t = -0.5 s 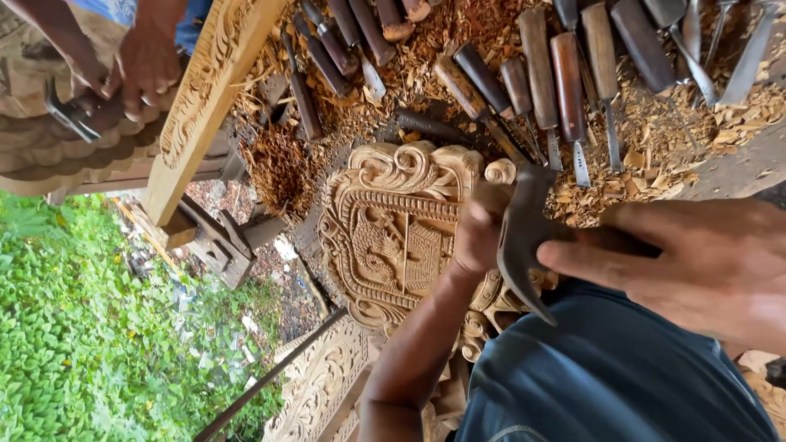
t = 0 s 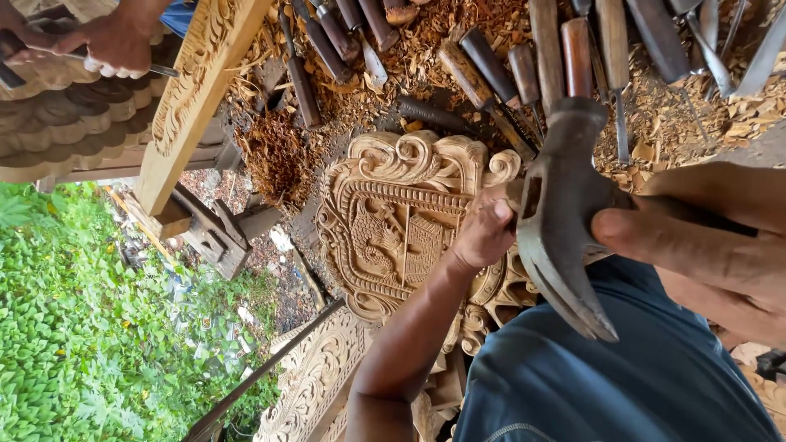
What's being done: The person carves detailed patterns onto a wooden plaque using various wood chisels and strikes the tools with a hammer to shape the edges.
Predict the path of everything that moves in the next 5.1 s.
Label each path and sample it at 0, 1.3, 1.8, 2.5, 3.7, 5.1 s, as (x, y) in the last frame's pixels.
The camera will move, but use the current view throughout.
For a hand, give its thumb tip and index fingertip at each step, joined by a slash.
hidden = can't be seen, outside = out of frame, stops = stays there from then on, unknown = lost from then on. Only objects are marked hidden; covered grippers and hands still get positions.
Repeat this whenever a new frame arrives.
metal claw hammer: (567, 215) (643, 272) (692, 306) (648, 266) (683, 250) (649, 291)
narrow chisel with brown wooden handle: hidden hidden (652, 329) (636, 332) (600, 308) hidden
left hand: (499, 203)/(541, 206) (599, 256)/(591, 267) (572, 256)/(586, 261) (523, 217)/(544, 243) (547, 242)/(547, 262) (581, 249)/(574, 261)
right hand: (612, 257)/(597, 241) (703, 301)/(716, 324) (680, 341)/(661, 307) (700, 341)/(664, 306) (703, 308)/(701, 258) (677, 340)/(678, 301)

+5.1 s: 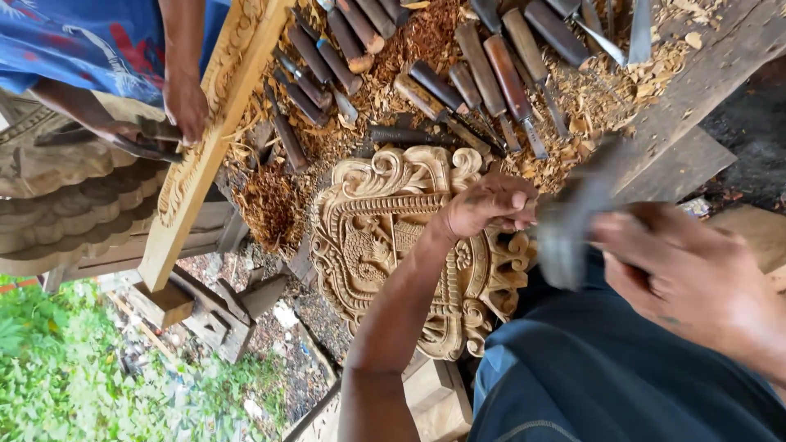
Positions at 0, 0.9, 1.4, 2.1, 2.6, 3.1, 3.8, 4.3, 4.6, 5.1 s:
metal claw hammer: (575, 219) (544, 210) hidden hidden hidden hidden hidden hidden hidden hidden
narrow chisel with brown wooden handle: hidden (486, 194) (305, 266) (417, 182) (450, 101) (450, 80) stops
chisel with glossy reddish handle: (512, 90) (512, 90) (512, 90) (512, 90) (512, 90) (513, 73) (446, 173) hidden hidden hidden
left hand: (517, 201)/(522, 222) (462, 195)/(491, 206) (318, 291)/(345, 279) (461, 188)/(452, 181) (487, 112)/(462, 116) (421, 172)/(417, 163) (494, 192)/(484, 168) (456, 191)/(427, 165) (475, 193)/(450, 161) (480, 191)/(457, 153)
right hand: (613, 260)/(593, 215) (602, 237)/(573, 202) (645, 166)/(630, 133) (657, 142)/(644, 101) (571, 115)/(553, 70) (509, 106)/(505, 32) (441, 212)/(374, 152) (406, 214)/(349, 186) (392, 202)/(333, 171) (414, 203)/(363, 184)

